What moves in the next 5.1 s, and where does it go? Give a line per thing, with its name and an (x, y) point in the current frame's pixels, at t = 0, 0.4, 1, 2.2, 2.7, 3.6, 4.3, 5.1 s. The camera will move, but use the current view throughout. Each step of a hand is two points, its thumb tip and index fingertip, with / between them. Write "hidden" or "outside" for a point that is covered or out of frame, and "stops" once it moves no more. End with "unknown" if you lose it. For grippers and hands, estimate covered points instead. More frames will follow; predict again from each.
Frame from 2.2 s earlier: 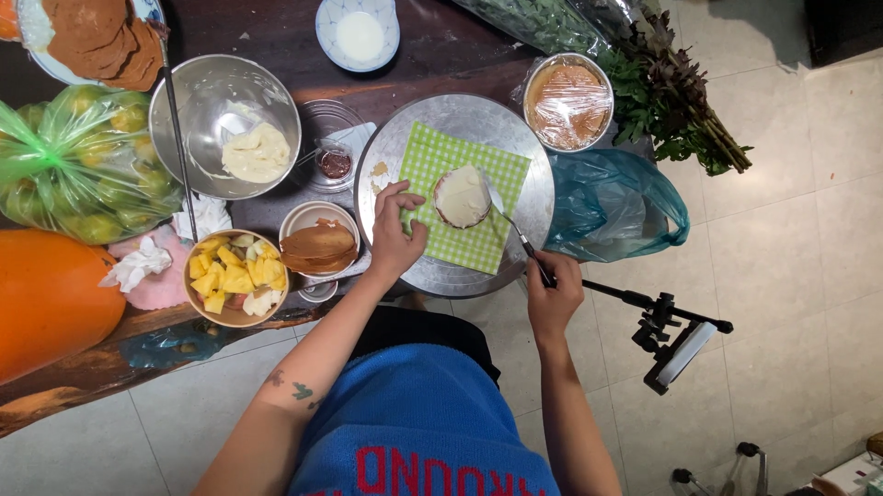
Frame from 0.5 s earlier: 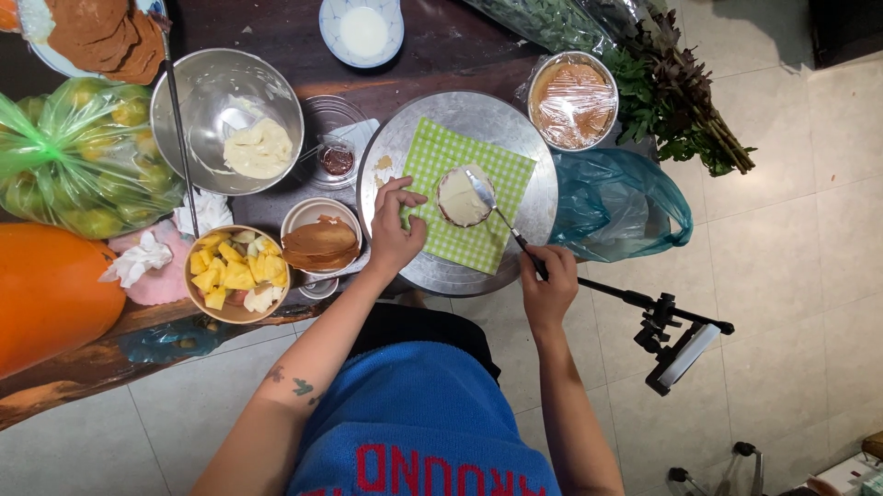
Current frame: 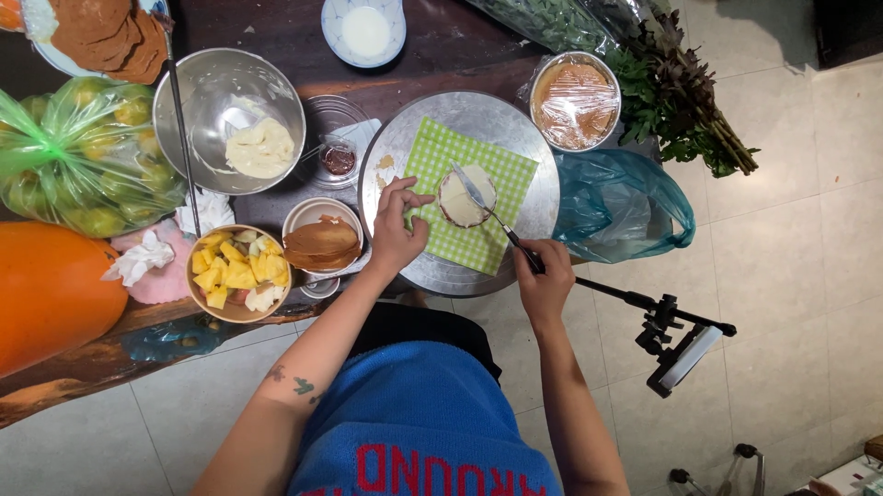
offset spatula with black handle: (502, 225) (493, 232) (523, 227) (509, 250) (498, 237) (503, 234) (503, 220) (523, 206)
left hand: (415, 215)/(413, 202) (413, 214)/(412, 202) (411, 212)/(409, 201) (410, 208)/(410, 195) (407, 208)/(407, 197) (443, 227)/(416, 193) stops
right hand: (520, 248)/(528, 241) (514, 256)/(521, 249) (540, 256)/(549, 249) (526, 276)/(533, 269) (529, 256)/(538, 249) (532, 257)/(537, 245) (528, 245)/(535, 235) (543, 234)/(551, 224)

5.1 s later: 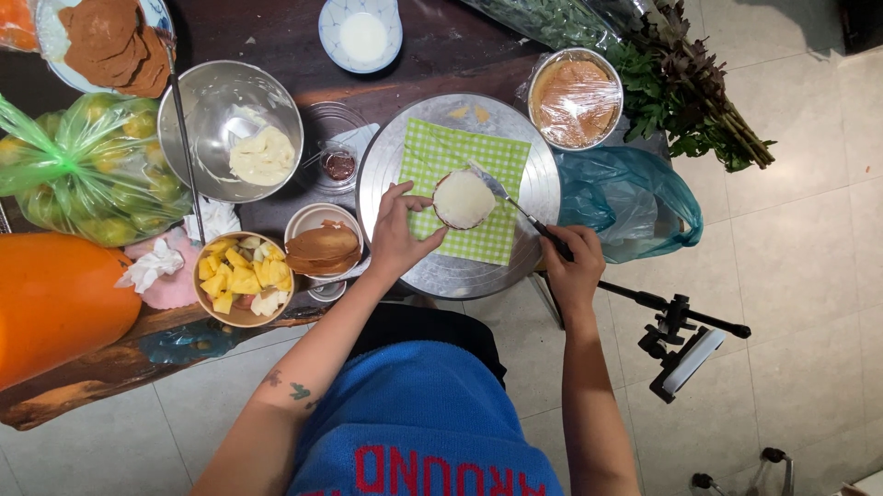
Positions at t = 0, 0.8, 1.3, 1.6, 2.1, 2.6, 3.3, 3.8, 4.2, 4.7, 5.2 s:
offset spatula with black handle: (523, 211) (496, 232) (509, 220) (498, 236) (502, 225) (498, 247) (519, 216) (505, 236) (501, 251) (504, 251) (549, 237)
left hand: (443, 228)/(417, 206) (434, 224)/(415, 203) (431, 222)/(414, 203) (430, 220)/(414, 203) (421, 217)/(413, 202) (414, 215)/(409, 199) stops
right hand: (544, 238)/(552, 228) (523, 254)/(528, 242) (531, 246)/(538, 234) (524, 255)/(530, 245) (529, 247)/(534, 235) (526, 264)/(529, 253) (543, 242)/(550, 233) (532, 257)/(537, 246) (527, 270)/(530, 257) (532, 272)/(535, 260) (569, 262)/(577, 254)

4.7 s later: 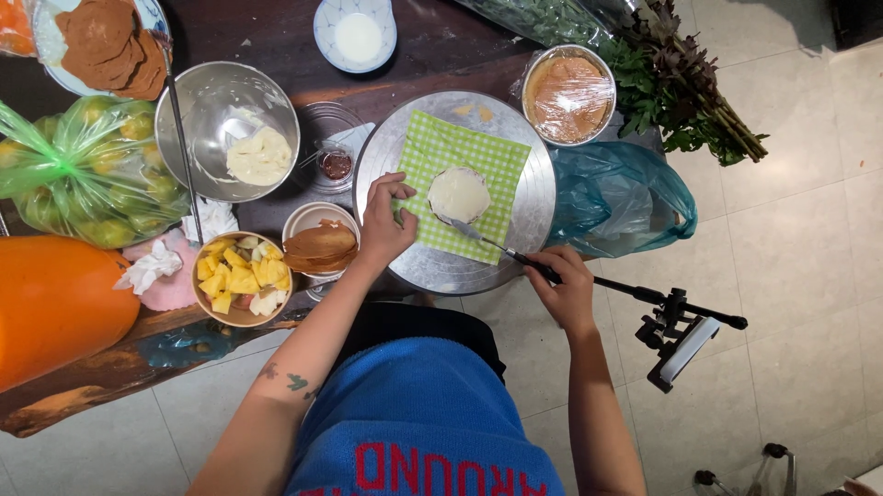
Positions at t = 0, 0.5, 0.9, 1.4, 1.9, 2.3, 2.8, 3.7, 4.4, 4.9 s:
offset spatula with black handle: (501, 247) (545, 231) (523, 188) (522, 192) (519, 207) (510, 234) (504, 264) stops
right hand: (529, 267)/(532, 254) (565, 256)/(573, 247) (554, 200)/(569, 201) (538, 195)/(556, 194) (540, 205)/(557, 204) (542, 259)/(559, 244) (529, 301)/(537, 295) (521, 301)/(528, 298) (515, 298)/(522, 293) (512, 299)/(518, 293)

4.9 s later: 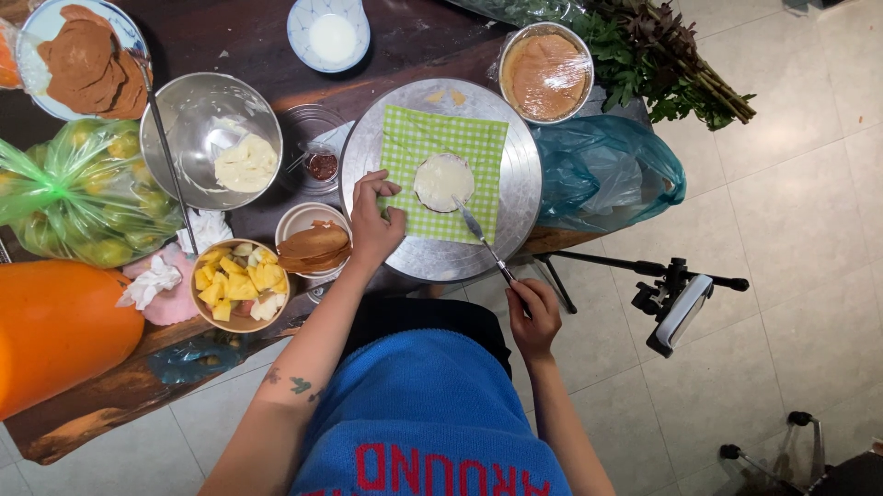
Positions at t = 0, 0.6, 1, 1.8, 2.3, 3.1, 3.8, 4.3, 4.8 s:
offset spatula with black handle: (493, 252) (517, 233) (527, 222) (397, 186) (363, 146) (351, 148) (358, 139) (375, 140) (372, 144)
round metal cake turntable: (440, 180) (461, 180) stops
green checkered paper: (441, 175) (461, 174) (470, 179) stops
small cream-topped cake: (444, 183) (458, 183) (467, 184) stops
round golden cake slice: (313, 248) (313, 248) (333, 236) (295, 228) (296, 236) (300, 241) (305, 237) (309, 239) (311, 243)
left hand: (391, 207)/(385, 192) (386, 203)/(375, 191) (318, 229)/(312, 212) (301, 241)/(298, 234) (302, 241)/(270, 215) (309, 239)/(307, 226) stops
right hand: (508, 289)/(513, 283) (547, 283)/(549, 275) (558, 268)/(543, 257) (385, 240)/(390, 229) (347, 209)/(358, 200) (351, 198)/(354, 207) (346, 202)/(352, 208) (357, 203)/(362, 207) (357, 207)/(362, 210)

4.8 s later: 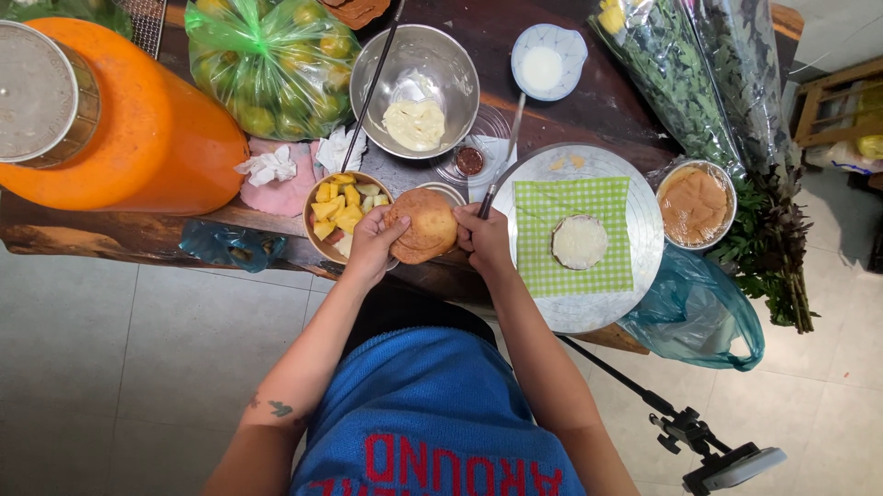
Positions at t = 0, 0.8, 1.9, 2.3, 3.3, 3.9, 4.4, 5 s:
offset spatula with black handle: (504, 165) (461, 156) (454, 157) (459, 157) (472, 159) (478, 161) (481, 161) (475, 168)
round golden cake slice: (421, 226) (420, 243) (416, 245) (417, 246) (412, 226) (395, 205) (406, 183) (408, 184)
left hand: (401, 217)/(403, 204) (436, 231)/(432, 224) (427, 225)/(426, 219) (428, 227)/(428, 220) (408, 201)/(413, 199) (381, 185)/(386, 180) (385, 173)/(385, 163) (379, 181)/(381, 162)
right hand: (458, 210)/(461, 215) (443, 218)/(446, 221) (437, 216)/(441, 221) (440, 216)/(443, 218) (439, 210)/(441, 213) (444, 210)/(445, 207) (433, 210)/(433, 208) (439, 221)/(443, 215)

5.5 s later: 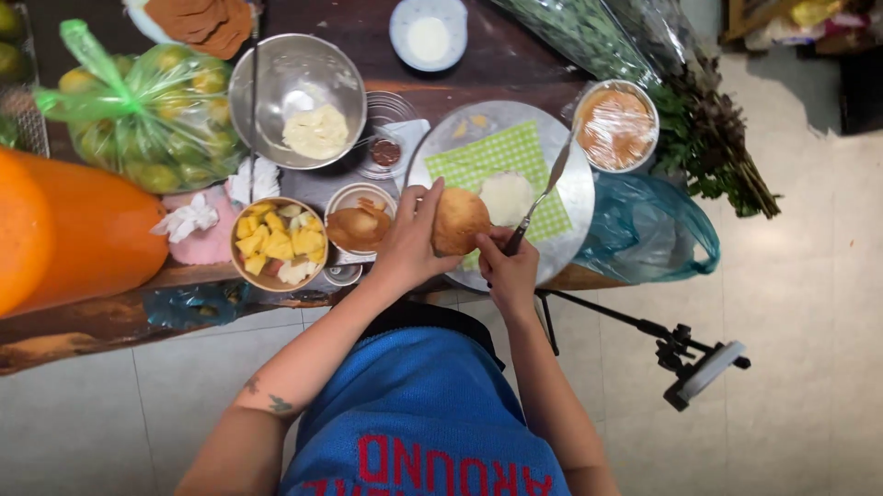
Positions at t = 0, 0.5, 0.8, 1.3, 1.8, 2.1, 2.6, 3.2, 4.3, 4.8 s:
offset spatula with black handle: (538, 200) (600, 247) (602, 256) (599, 249) (593, 246) (593, 237) (428, 222) (174, 199) (280, 169) (305, 170)
round golden cake slice: (459, 220) (524, 178) (532, 175) (529, 172) (528, 171) (532, 168) (503, 180) stops
long thin black brush: (254, 99) (254, 99) (254, 99) (254, 99) (254, 99) (254, 99) (254, 99) (289, 55) (465, 38) (475, 83)
left hand: (460, 263)/(432, 173) (499, 215)/(500, 151) (503, 212)/(501, 147) (502, 209)/(499, 144) (499, 208)/(500, 143) (503, 213)/(502, 133) (372, 215)/(382, 205) (211, 228)/(227, 227) (296, 205)/(302, 202) (316, 216)/(321, 213)
right hand: (478, 237)/(480, 236) (559, 263)/(550, 256) (560, 272)/(551, 267) (556, 266)/(547, 261) (550, 266)/(540, 262) (546, 262)/(538, 255) (377, 227)/(369, 214) (313, 105)/(298, 93) (472, 46)/(474, 43) (476, 105)/(481, 99)

